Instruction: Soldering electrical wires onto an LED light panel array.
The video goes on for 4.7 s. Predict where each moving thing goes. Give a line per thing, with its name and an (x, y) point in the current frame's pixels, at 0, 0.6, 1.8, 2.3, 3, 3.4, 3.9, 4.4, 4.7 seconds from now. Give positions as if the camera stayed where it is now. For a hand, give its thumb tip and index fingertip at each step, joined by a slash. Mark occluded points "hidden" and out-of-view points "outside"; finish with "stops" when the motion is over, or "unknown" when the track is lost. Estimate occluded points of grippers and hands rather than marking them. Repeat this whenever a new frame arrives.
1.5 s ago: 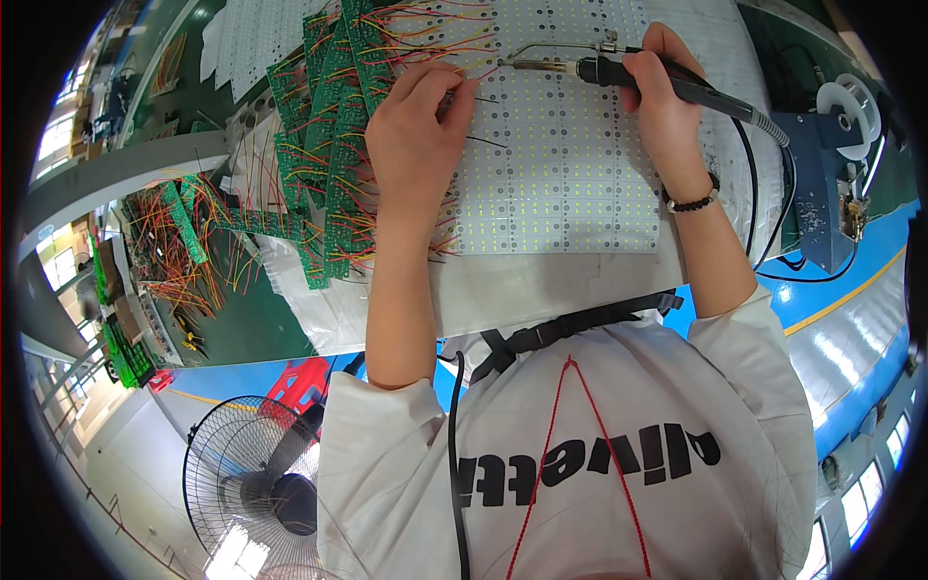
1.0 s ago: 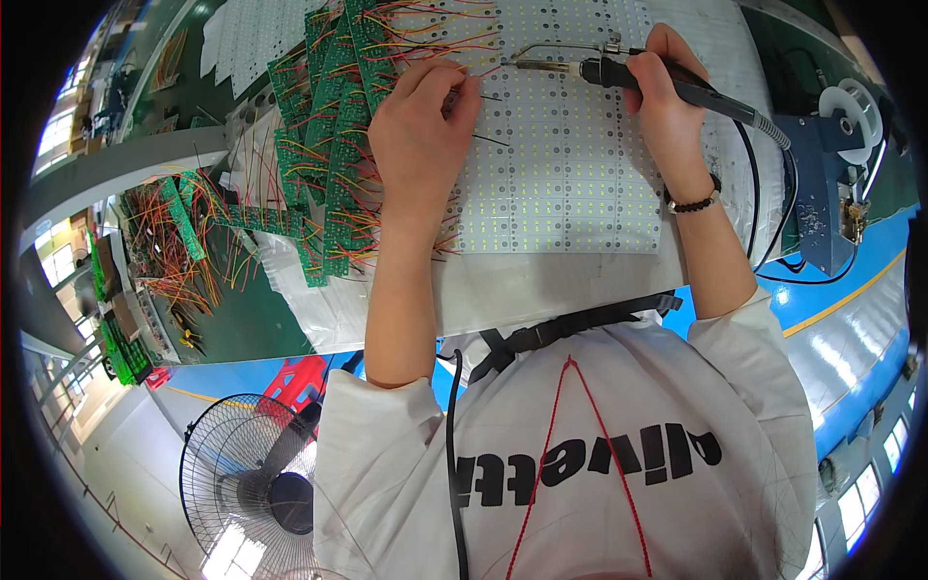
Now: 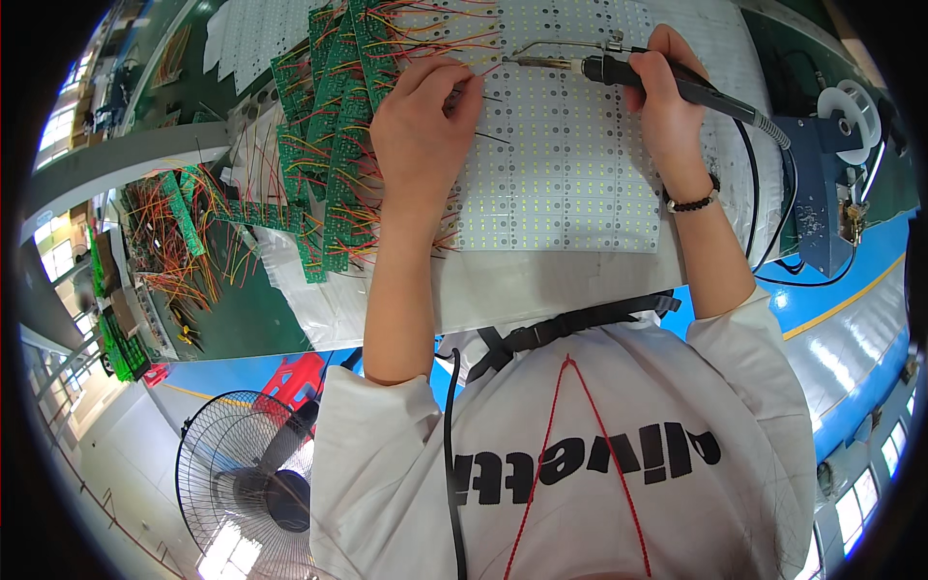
black soldering iron with solder feed tube: (645, 75) (643, 76) (651, 73) (650, 64) (663, 62) (659, 61) (656, 52) stops
green circuit board strip with wires: (268, 215) (268, 215) (268, 215) (268, 215) (280, 208) (218, 315) (440, 271) stops
left hand: (473, 82)/(462, 78) (474, 80)/(463, 76) (415, 111)/(404, 97) (374, 107)/(361, 88) (263, 218)/(254, 195) (228, 275)/(197, 273) (426, 296)/(466, 264) (430, 209)/(434, 184) (428, 203)/(431, 175)
right hand: (640, 50)/(654, 77) (638, 51)/(652, 77) (644, 47)/(653, 73) (632, 37)/(644, 65) (661, 35)/(671, 64) (656, 34)/(665, 64) stops

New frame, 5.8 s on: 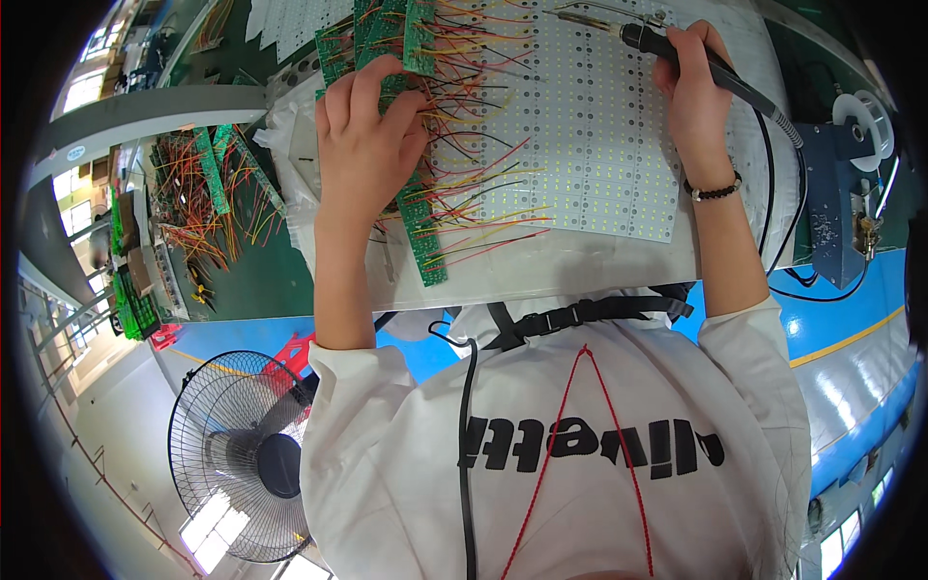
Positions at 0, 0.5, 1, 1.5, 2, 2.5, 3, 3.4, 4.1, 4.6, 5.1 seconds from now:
black soldering iron with solder feed tube: hidden (677, 52) (676, 53) (677, 54) (676, 55) (676, 55) (674, 59) (674, 85) (668, 92) (669, 94) (679, 96)
green circuit board strip with wires: (415, 203) (415, 207) (419, 209) (399, 207) (406, 210) (409, 224) hidden hidden hidden hidden hidden
left hand: (410, 118)/(416, 101) (439, 126)/(445, 112) (476, 102)/(475, 92) (451, 88)/(445, 78) (471, 97)/(471, 82) (487, 79)/(491, 67) (500, 76)/(506, 62) (504, 76)/(507, 65) unknown

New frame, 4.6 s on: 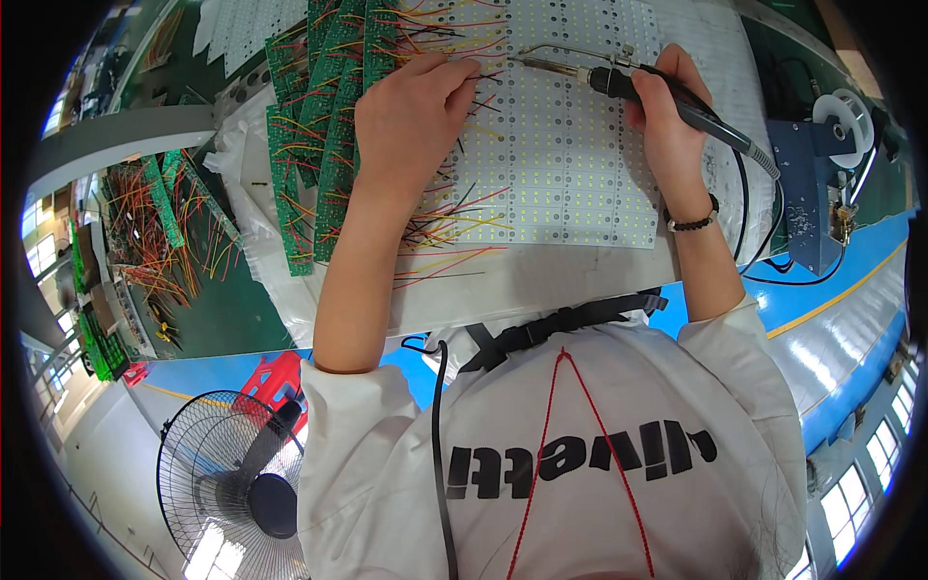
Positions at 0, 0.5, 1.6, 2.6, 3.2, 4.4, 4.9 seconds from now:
green circuit board strip with wires: hidden hidden hidden hidden hidden (379, 276) (383, 251)
left hand: (467, 80)/(472, 65) (482, 89)/(474, 75) (474, 84)/(462, 78) (473, 84)/(463, 79) (474, 86)/(463, 79) (399, 148)/(401, 132) (424, 101)/(433, 77)
right hand: (634, 70)/(654, 92) (656, 73)/(668, 95) unknown

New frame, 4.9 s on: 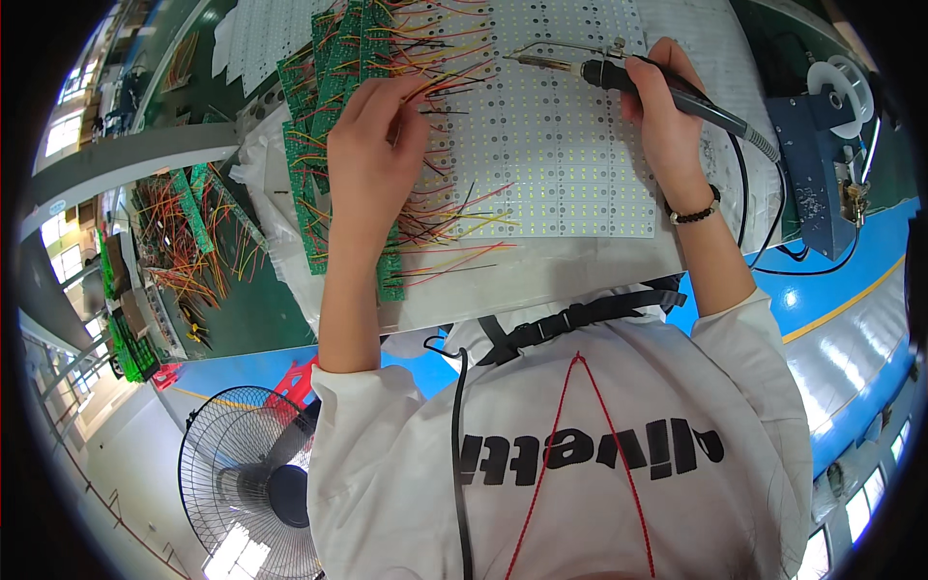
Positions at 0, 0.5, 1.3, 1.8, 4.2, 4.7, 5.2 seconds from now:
black soldering iron with solder feed tube: hidden hidden (643, 84) (643, 88) hidden (639, 93) (632, 102)
green circuit board strip with wires: (392, 249) (391, 247) (399, 257) (406, 262) (407, 270) (414, 273) (414, 275)
left hand: (422, 111)/(427, 88) (453, 100)/(452, 91) (414, 105)/(423, 81) (461, 104)/(467, 93) (477, 94)/(474, 90) (477, 98)/(472, 90) (479, 101)/(473, 92)

